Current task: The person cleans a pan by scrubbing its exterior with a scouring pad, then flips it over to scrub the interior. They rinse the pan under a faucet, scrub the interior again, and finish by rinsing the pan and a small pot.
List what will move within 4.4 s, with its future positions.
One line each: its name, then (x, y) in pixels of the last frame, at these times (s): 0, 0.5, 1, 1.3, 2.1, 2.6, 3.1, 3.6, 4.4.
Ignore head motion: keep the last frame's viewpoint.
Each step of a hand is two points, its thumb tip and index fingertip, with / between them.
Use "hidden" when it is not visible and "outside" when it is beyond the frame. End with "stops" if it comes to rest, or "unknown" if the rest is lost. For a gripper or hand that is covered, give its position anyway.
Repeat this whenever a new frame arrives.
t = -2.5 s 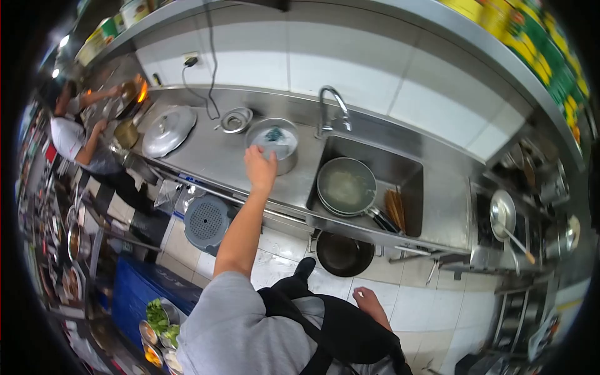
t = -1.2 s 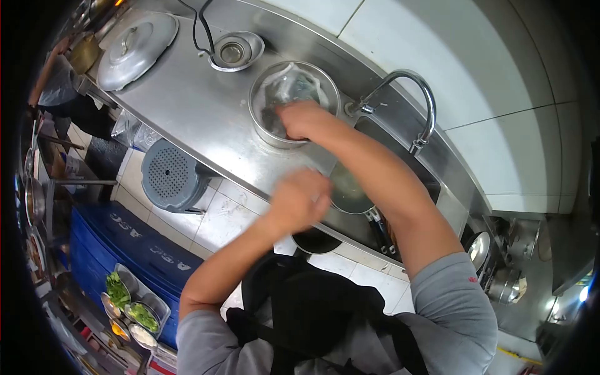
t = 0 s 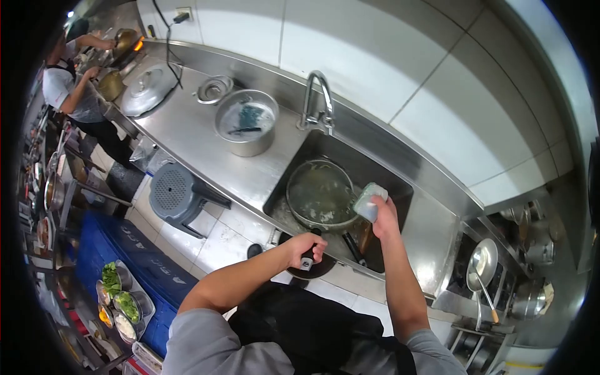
stained metal frying pan with black handle: (321, 194) (305, 190) (308, 193) (303, 193) (298, 184) (297, 181) (295, 183) (298, 182) (305, 182)
green and white sponge: (369, 202) (245, 123) stops
bamboo wok brush: (365, 237) (370, 223) (373, 214) (366, 198) (313, 215) (326, 210) (326, 222) (323, 213) (324, 218)
left hand: (325, 240)/(317, 242) (272, 243)/(271, 240) (289, 248)/(285, 245) (296, 238)/(291, 239) (293, 236)/(288, 236) (292, 234)/(285, 235) (292, 234)/(284, 236) (285, 234)/(279, 234) (287, 241)/(283, 238)
right hand: (372, 196)/(373, 190) (338, 162)/(343, 158) (358, 235)/(362, 236) (369, 227)/(378, 217) (328, 220)/(323, 215) (343, 218)/(338, 215) (334, 229)/(329, 224) (350, 217)/(334, 208) (347, 231)/(337, 214)

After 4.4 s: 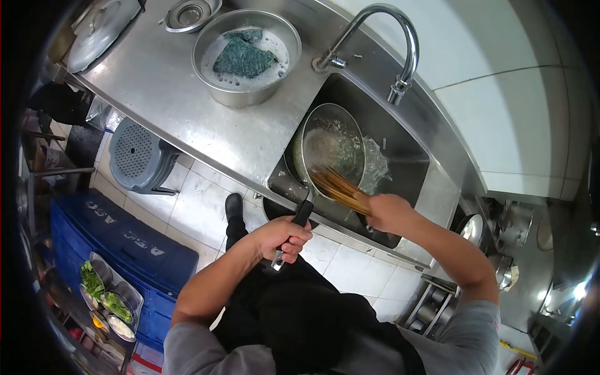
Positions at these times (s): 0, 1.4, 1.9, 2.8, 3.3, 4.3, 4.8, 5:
stained metal frying pan with black handle: (330, 151) (334, 157) (347, 164) (354, 177) (258, 172) (356, 282) (395, 319) (401, 335)
bamboo wok brush: (343, 191) (341, 151) (379, 171) stops
left hand: (311, 235)/(305, 230) (317, 238)/(308, 233) (264, 236)/(260, 226) (263, 231)/(274, 209) (175, 161)/(203, 164) unknown
right hand: (375, 214)/(362, 189) (361, 182)/(359, 162) (409, 161)/(388, 163) (400, 153)/(385, 151) (331, 114)/(325, 115) unknown

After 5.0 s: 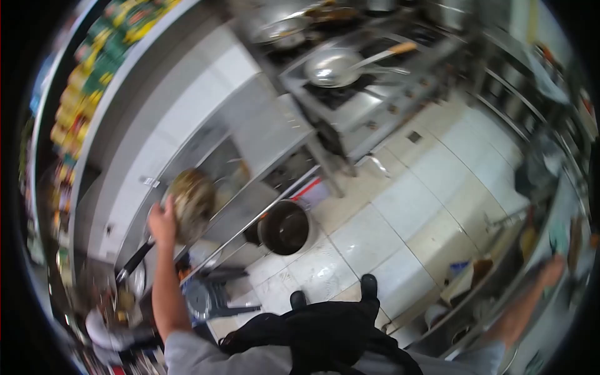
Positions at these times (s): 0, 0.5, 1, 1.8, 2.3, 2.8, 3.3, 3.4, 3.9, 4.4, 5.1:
stained metal frying pan with black handle: (190, 205) (159, 221) (139, 244) (139, 242) (139, 234) (139, 220) stops
red scouring pad: (507, 266) (259, 233) (179, 218) (135, 205) hidden hidden hidden (131, 211) (132, 214) hidden hidden
left hand: (169, 197)/(163, 212) (143, 225)/(150, 237) (137, 252)/(140, 262) (138, 252)/(142, 260) (135, 243)/(141, 252) (131, 224)/(139, 227) (132, 225)/(141, 227) (131, 226)/(139, 228) (132, 227)/(141, 229) (133, 227)/(141, 231) (134, 232)/(142, 234)
right hand: (558, 253)/(560, 257) (332, 206)/(323, 209) (144, 211)/(145, 209) (147, 213)/(143, 210) (155, 215)/(156, 213) (131, 211)/(134, 208) (133, 209)/(137, 208) (132, 215)/(134, 212) (132, 216)/(135, 213) (137, 210)/(140, 209) (142, 200)/(148, 201)

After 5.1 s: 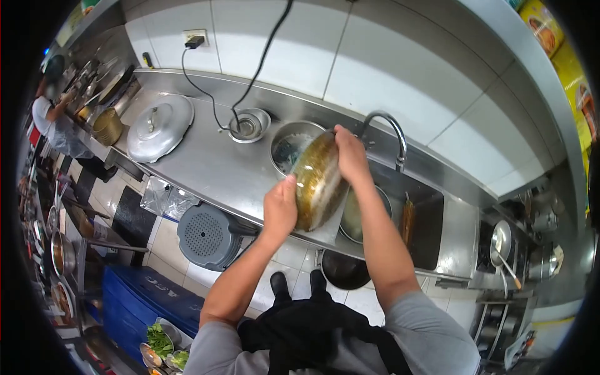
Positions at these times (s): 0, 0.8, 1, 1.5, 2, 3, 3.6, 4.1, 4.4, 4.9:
stained metal frying pan with black handle: (319, 181) (308, 194) (312, 197) (318, 196) (315, 193) (306, 196) (324, 205) (322, 209) stops
red scouring pad: hidden hidden hidden hidden hidden (366, 178) (374, 197) (369, 191) (369, 191) (321, 202)
left hand: (291, 176)/(297, 191) (294, 150)/(289, 161) (307, 150)/(295, 161) (312, 154)/(300, 167) (301, 149)/(291, 162) (275, 156)/(267, 168) (286, 180)/(278, 184) (303, 211)/(294, 186) (307, 217)/(302, 192) (312, 217)/(302, 200)
right hand: (346, 135)/(339, 135) (336, 151)/(332, 145) (344, 161)/(336, 156) (349, 169)/(346, 156) (340, 149)/(332, 147) (390, 164)/(379, 157) (380, 189)/(378, 177) (377, 181)/(370, 177) (375, 186)/(370, 178) (332, 188)/(326, 182)

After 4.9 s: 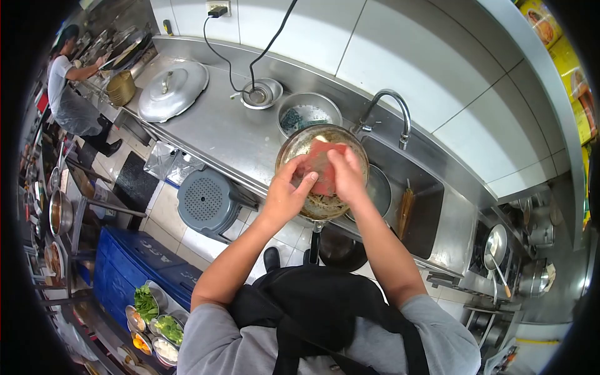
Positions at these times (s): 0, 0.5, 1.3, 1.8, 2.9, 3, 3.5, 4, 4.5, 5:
stained metal frying pan with black handle: (321, 173) (323, 171) (321, 172) (307, 186) (322, 181) (323, 181) (324, 177) (325, 178) (322, 182) (320, 183)
green and white sponge: (292, 119) (292, 119) (292, 119) (292, 119) (312, 169) (315, 151) (335, 167) (348, 138) (316, 115) (316, 115)
red scouring pad: (323, 167) (250, 161) (248, 157) (248, 157) (248, 157) (248, 157) (248, 157) (248, 157) (248, 157) (251, 144)
left hand: (313, 177)/(305, 159) (242, 159)/(245, 162) (273, 169)/(275, 168) (255, 188)/(273, 185) (278, 169)/(294, 174) (280, 169)/(297, 175) (280, 165)/(297, 173) (280, 165)/(296, 174) (278, 167)/(293, 176) (249, 162)/(232, 150)
right hand: (335, 152)/(330, 147) (341, 216)/(345, 216) (365, 174)/(351, 170) (339, 140)/(330, 153) (311, 175)/(309, 159) (309, 155)/(312, 147) (326, 168)/(329, 161) (334, 135)/(335, 131) (269, 123)/(273, 120) (263, 139)/(261, 139)

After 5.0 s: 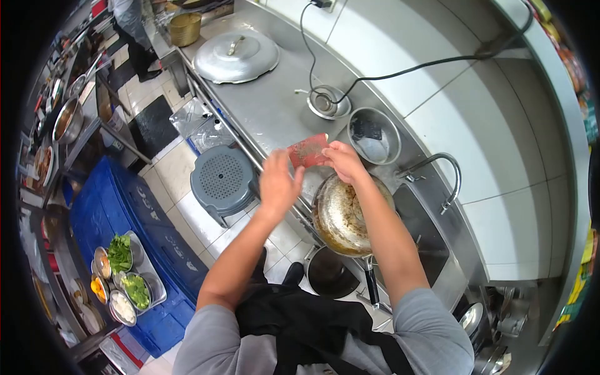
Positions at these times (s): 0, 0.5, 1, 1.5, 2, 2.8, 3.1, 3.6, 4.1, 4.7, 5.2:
red scouring pad: (308, 151) (368, 177) (394, 196) (376, 211) (424, 238) (438, 230) (444, 229) (448, 232) (447, 231) (406, 231) (381, 184)
left hand: (304, 170)/(292, 151) (357, 169)/(355, 154) (388, 190)/(387, 174) (371, 201)/(373, 198) (423, 218)/(420, 223) (432, 234)/(441, 221) (435, 243)/(445, 228) (438, 246)/(449, 233) (439, 236)/(448, 229) (355, 205)/(344, 187) (346, 192)/(330, 196)
right hand: (321, 151)/(319, 150) (385, 173)/(371, 169) (405, 199)/(394, 190) (414, 238)/(408, 237) (432, 241)/(425, 238) (438, 233)/(433, 223) (442, 233)/(439, 222) (443, 235)/(441, 224) (445, 235)/(442, 223) (401, 243)/(411, 224) (365, 197)/(376, 179)

